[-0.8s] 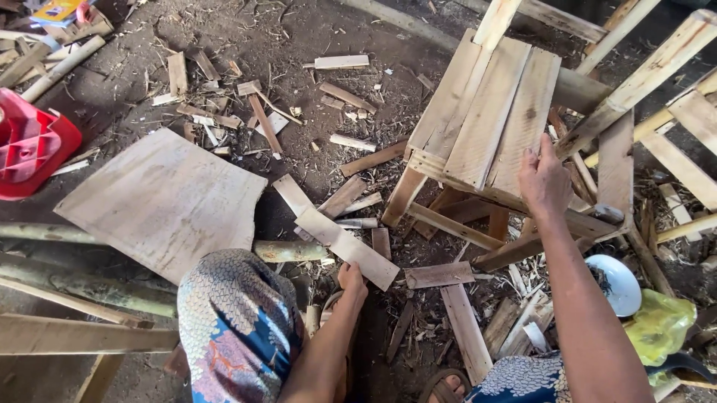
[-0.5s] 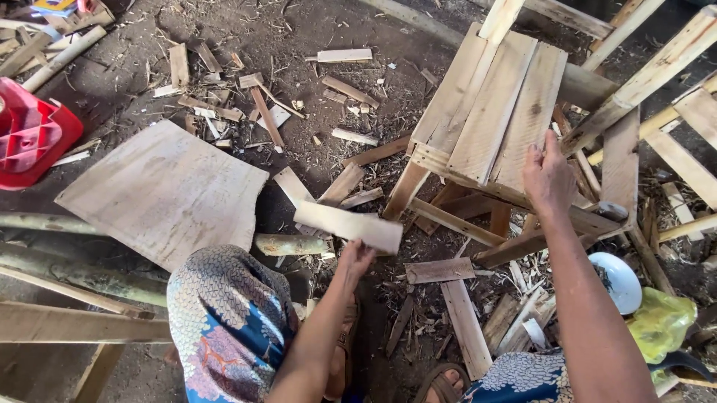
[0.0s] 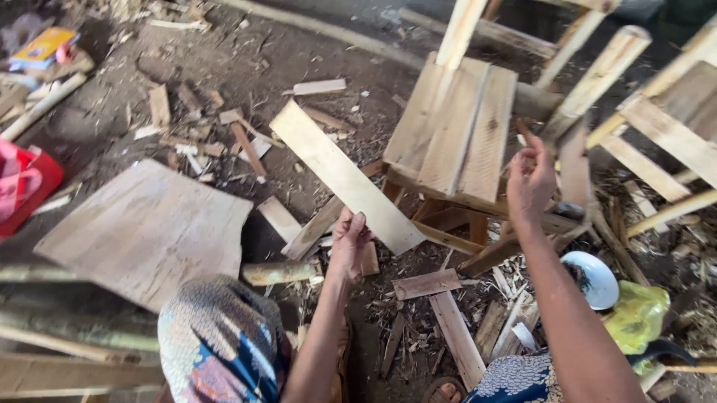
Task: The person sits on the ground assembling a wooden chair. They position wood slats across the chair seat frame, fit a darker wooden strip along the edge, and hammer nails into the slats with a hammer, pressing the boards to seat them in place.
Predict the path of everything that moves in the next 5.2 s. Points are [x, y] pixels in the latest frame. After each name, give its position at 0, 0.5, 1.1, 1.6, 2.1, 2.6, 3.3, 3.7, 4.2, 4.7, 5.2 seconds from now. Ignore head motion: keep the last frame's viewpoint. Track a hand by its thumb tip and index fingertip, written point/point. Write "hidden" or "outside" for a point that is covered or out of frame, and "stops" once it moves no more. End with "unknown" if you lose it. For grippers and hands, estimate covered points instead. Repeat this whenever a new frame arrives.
pale flat wooden slat: [346, 177] [536, 102] [550, 143] [551, 142] [542, 142] [544, 144] [541, 141] [541, 143] [541, 143] [558, 151] [558, 149]
left hand: [361, 216]/[364, 210] [502, 152]/[504, 138] [514, 212]/[514, 171] [521, 214]/[511, 170] [513, 208]/[509, 170] [506, 217]/[508, 173] [498, 208]/[512, 176] [501, 207]/[508, 179] [509, 208]/[512, 182] [521, 218]/[529, 186] [520, 219]/[526, 185]
right hand: [517, 154]/[529, 139] [542, 179]/[549, 162] [549, 181]/[556, 179] [548, 179]/[556, 175] [538, 183]/[542, 187] [520, 203]/[554, 173] [526, 216]/[550, 168] [526, 211]/[543, 181] [547, 188]/[551, 168] [566, 199]/[569, 183] [563, 197]/[570, 177]

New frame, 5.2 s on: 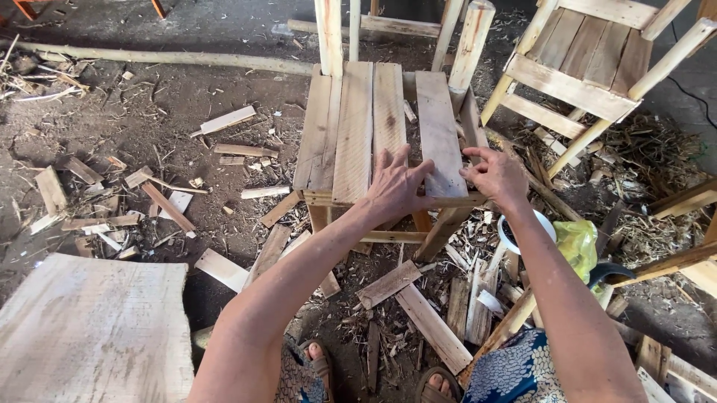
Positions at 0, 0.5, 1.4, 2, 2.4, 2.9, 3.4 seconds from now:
left hand: [432, 203]/[427, 172] [428, 200]/[427, 173] [416, 208]/[425, 154] [423, 187]/[416, 153] [430, 194]/[418, 169] [429, 197]/[415, 176] [358, 156]/[359, 148]
right hand: [463, 173]/[464, 153] [466, 173]/[461, 152] [463, 168]/[455, 154] [509, 154]/[501, 140] [494, 156]/[488, 143] [479, 162]/[476, 147] [572, 244]/[565, 232]

